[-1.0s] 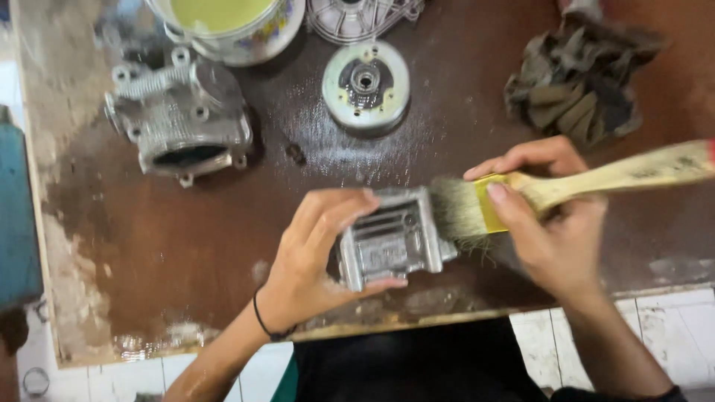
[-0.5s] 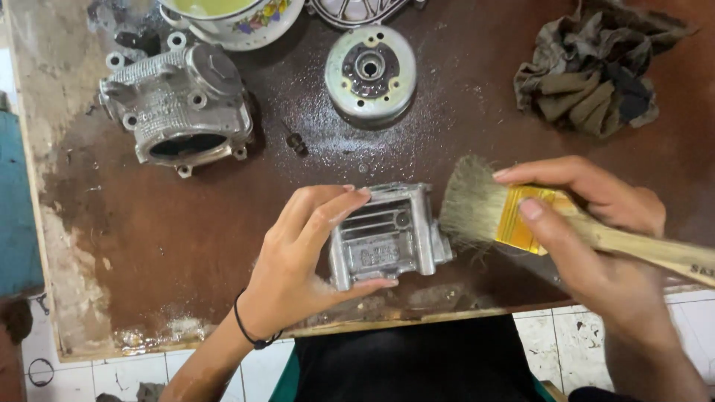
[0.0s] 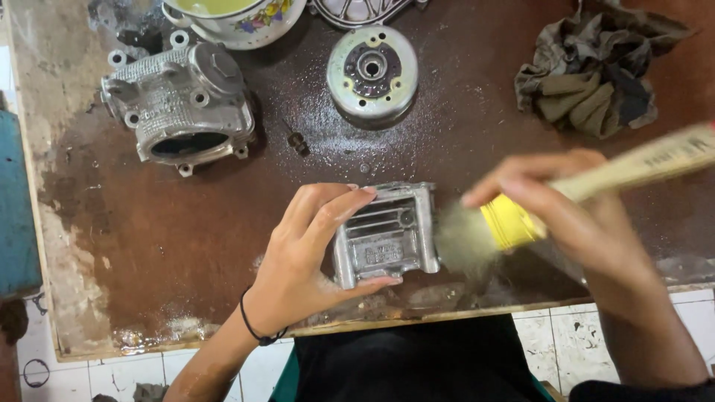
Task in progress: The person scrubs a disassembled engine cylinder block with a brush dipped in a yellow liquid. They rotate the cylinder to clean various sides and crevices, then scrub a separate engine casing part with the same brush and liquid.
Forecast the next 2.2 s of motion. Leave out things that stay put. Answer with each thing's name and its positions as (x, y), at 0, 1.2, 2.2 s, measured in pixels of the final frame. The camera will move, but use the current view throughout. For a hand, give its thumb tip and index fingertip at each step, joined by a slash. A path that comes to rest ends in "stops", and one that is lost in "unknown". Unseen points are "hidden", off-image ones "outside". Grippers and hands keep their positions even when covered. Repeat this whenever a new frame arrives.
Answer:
wooden paintbrush with yellow ferrule: (559, 195) (553, 219) (563, 243)
right hand: (509, 187)/(490, 204) (512, 190)/(491, 184) (518, 219)/(489, 235)

